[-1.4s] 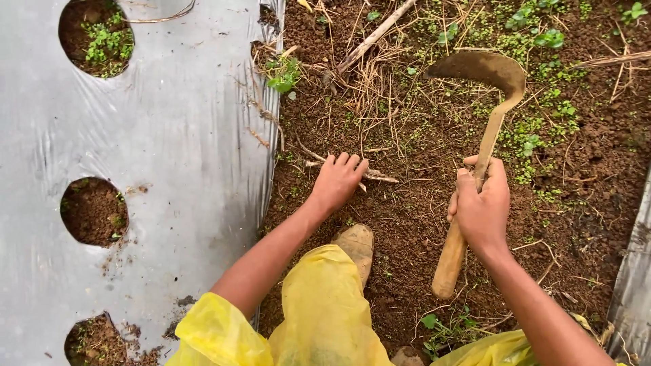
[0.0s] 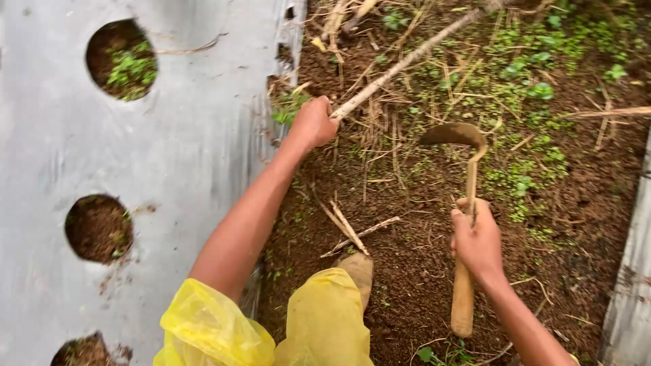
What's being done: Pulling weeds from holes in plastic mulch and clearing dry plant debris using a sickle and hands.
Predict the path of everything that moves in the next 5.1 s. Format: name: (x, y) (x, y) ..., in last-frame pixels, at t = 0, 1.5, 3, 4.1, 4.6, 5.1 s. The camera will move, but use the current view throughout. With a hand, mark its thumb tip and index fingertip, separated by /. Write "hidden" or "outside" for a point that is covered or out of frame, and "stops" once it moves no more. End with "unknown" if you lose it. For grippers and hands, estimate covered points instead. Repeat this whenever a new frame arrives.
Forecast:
sickle with wooden handle: (471, 198) (392, 199) (454, 185) (421, 243) (468, 212) (484, 202)
long curved dry stalk: (417, 55) (404, 101) (384, 122) (370, 99) (403, 146) (407, 137)
bundle of short dry sticks: (354, 232) (354, 232) (354, 232) (354, 232) (354, 232) (370, 230)
left hand: (334, 123)/(329, 118) (312, 160)/(315, 150) (383, 209)/(377, 199) (333, 170)/(333, 158) (341, 234)/(346, 195) (367, 230)/(348, 219)
right hand: (455, 214)/(452, 206) (386, 229)/(381, 214) (436, 211)/(433, 199) (422, 260)/(413, 255) (455, 226)/(450, 223) (469, 216)/(465, 210)

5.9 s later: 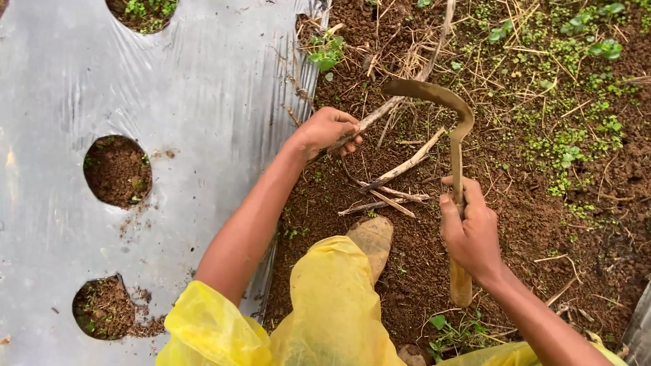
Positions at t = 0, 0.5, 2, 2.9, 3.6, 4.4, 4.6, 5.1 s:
sickle with wooden handle: (457, 171) (460, 161) (529, 161) (547, 147) (518, 174) (463, 125) (463, 154) (454, 162)
long curved dry stalk: (419, 79) (420, 74) (432, 55) (435, 158) (408, 170) stops
tangle of thin dry straw: (405, 69) (405, 69) (405, 69) (405, 69) (405, 69) (411, 77) (411, 111) (413, 124)
left hand: (355, 128)/(360, 130) (355, 124)/(356, 125) (397, 175)/(401, 174) (356, 177)/(366, 173) (412, 163)/(410, 157) (409, 112)/(405, 101) (403, 128)/(410, 109) (404, 134)/(409, 108)
right hand: (445, 202)/(440, 187) (444, 196)/(439, 180) (505, 186)/(500, 172) (520, 169)/(516, 158) (507, 184)/(508, 177) (457, 141)/(459, 132) (461, 174)/(462, 161) (453, 183)/(452, 170)

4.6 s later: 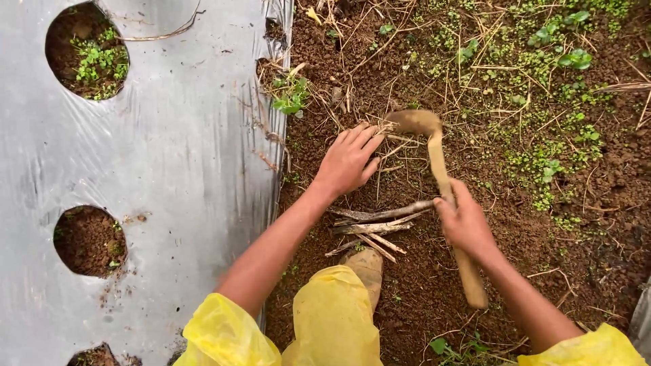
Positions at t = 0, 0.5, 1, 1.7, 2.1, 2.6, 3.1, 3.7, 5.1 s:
sickle with wooden handle: (442, 181) (434, 190) (446, 141) (455, 176) (468, 159) (441, 193) (432, 213) (471, 178) (497, 183)
tangle of thin dry straw: (384, 140) (388, 155) (378, 164) (379, 175) (377, 175) (382, 178) (383, 187) (390, 195) (364, 200)
leafy green weed: (290, 94) (290, 94) (290, 94) (290, 94) (290, 94) (290, 94) (290, 94) (290, 94) (271, 90)
left hand: (378, 161)/(383, 139) (379, 167)/(381, 141) (368, 183)/(368, 160) (375, 193)/(371, 167) (371, 190)/(361, 166) (372, 199)/(370, 179) (377, 193)/(367, 160) (380, 207)/(375, 183) (268, 94)/(277, 95)
right hand: (442, 203)/(443, 187) (435, 213)/(433, 198) (436, 170)/(435, 157) (451, 201)/(450, 189) (454, 187)/(457, 171) (440, 214)/(439, 199) (437, 241)/(433, 228) (460, 202)/(460, 192) (482, 207)/(483, 200)

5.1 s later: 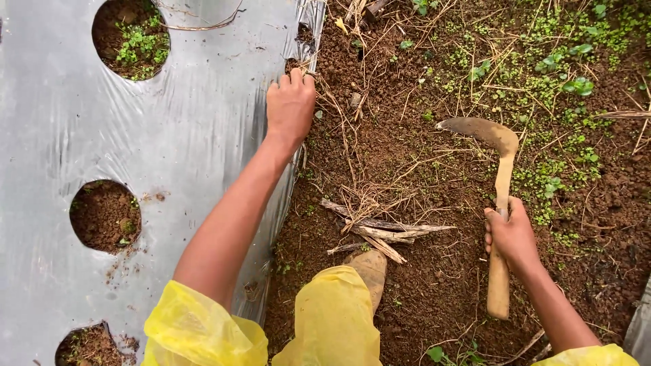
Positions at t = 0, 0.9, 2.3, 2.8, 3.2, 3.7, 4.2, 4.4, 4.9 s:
sickle with wooden handle: (503, 191) (499, 192) (498, 190) (505, 186) (439, 163) (486, 215) (540, 217) (545, 222) (571, 233)
bundle of short dry sticks: (378, 232) (378, 232) (378, 232) (378, 232) (378, 232) (378, 232) (415, 237) (416, 232) (415, 239)
tangle of thin dry straw: (374, 197) (374, 197) (374, 197) (374, 197) (392, 203) (416, 218) (414, 219) (419, 213) (423, 217)
leafy green weed: (297, 86) (303, 86) (346, 195) stops
left hand: (293, 90)/(301, 92) (309, 97)/(308, 96) (325, 113)/(333, 118) (360, 172)/(358, 157) (384, 210)/(378, 187) (402, 244)/(402, 204) (409, 256)/(428, 193) (406, 244)/(423, 187) (396, 261)/(422, 200)
right hand: (487, 213)/(488, 207) (484, 213)/(487, 205) (483, 213)/(488, 205) (487, 204)/(491, 198) (436, 183)/(435, 172) (485, 238)/(482, 236) (530, 233)/(528, 232) (533, 236)/(532, 231) (557, 248)/(557, 241)

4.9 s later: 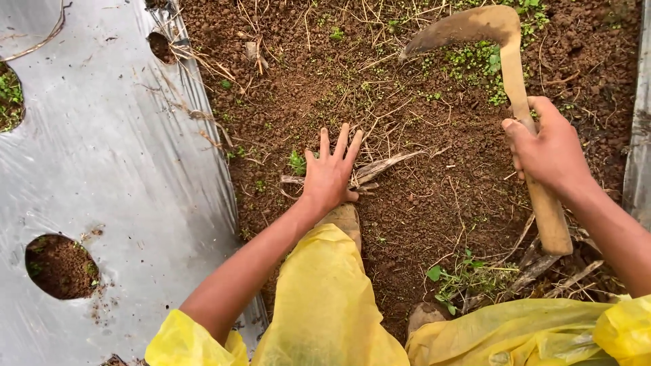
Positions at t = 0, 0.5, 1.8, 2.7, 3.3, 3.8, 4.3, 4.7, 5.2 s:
sickle with wooden handle: (519, 102) (521, 106) outside (636, 214) (579, 216) (566, 208) (567, 216) (588, 196) (550, 129)
bundle of short dry sticks: (356, 175) (356, 155) (575, 262) stops
left hand: (361, 202)/(360, 130) (338, 159)/(354, 138) (603, 307)/(577, 223) (527, 231)/(529, 226) (588, 25)/(594, 30) outside outside outside/(461, 8) outside
right hand: (508, 124)/(508, 116) (510, 126)/(509, 116) outside (626, 232)/(624, 207) (574, 235)/(578, 210) (555, 230)/(564, 206) (552, 241)/(565, 220) (560, 214)/(570, 195) (526, 161)/(538, 141)

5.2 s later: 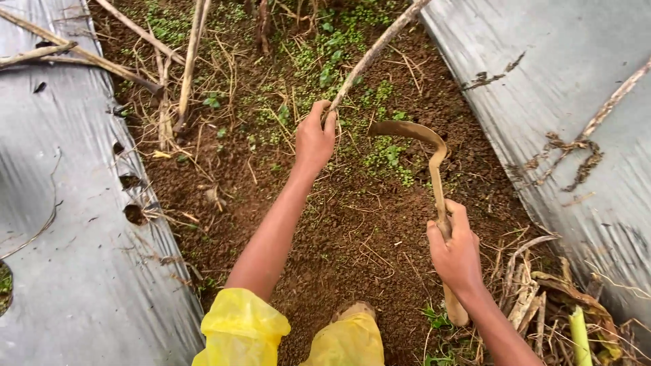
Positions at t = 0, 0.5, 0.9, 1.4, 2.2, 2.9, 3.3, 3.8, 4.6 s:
sickle with wooden handle: (439, 198) (398, 184) (401, 171) (399, 200) (422, 189) (439, 192) (444, 184) (405, 185) (399, 176)
long straight dry stalk: (374, 51) (380, 80) (374, 82) (350, 79) (367, 99) (394, 73) (369, 93) (347, 89) (363, 87)
left hand: (330, 116)/(329, 106) (314, 141)/(321, 140) (319, 138)/(321, 138) (316, 142)/(320, 145) (324, 175)/(328, 176) (381, 106)/(375, 96) (347, 125)/(355, 124) (318, 138)/(320, 138) (321, 151)/(322, 150)
right hand: (434, 226)/(437, 208) (392, 211)/(389, 196) (395, 201)/(392, 187) (390, 226)/(386, 218) (406, 213)/(404, 202) (423, 216)/(423, 205) (427, 213)/(426, 198) (398, 210)/(394, 200) (392, 200)/(388, 193)

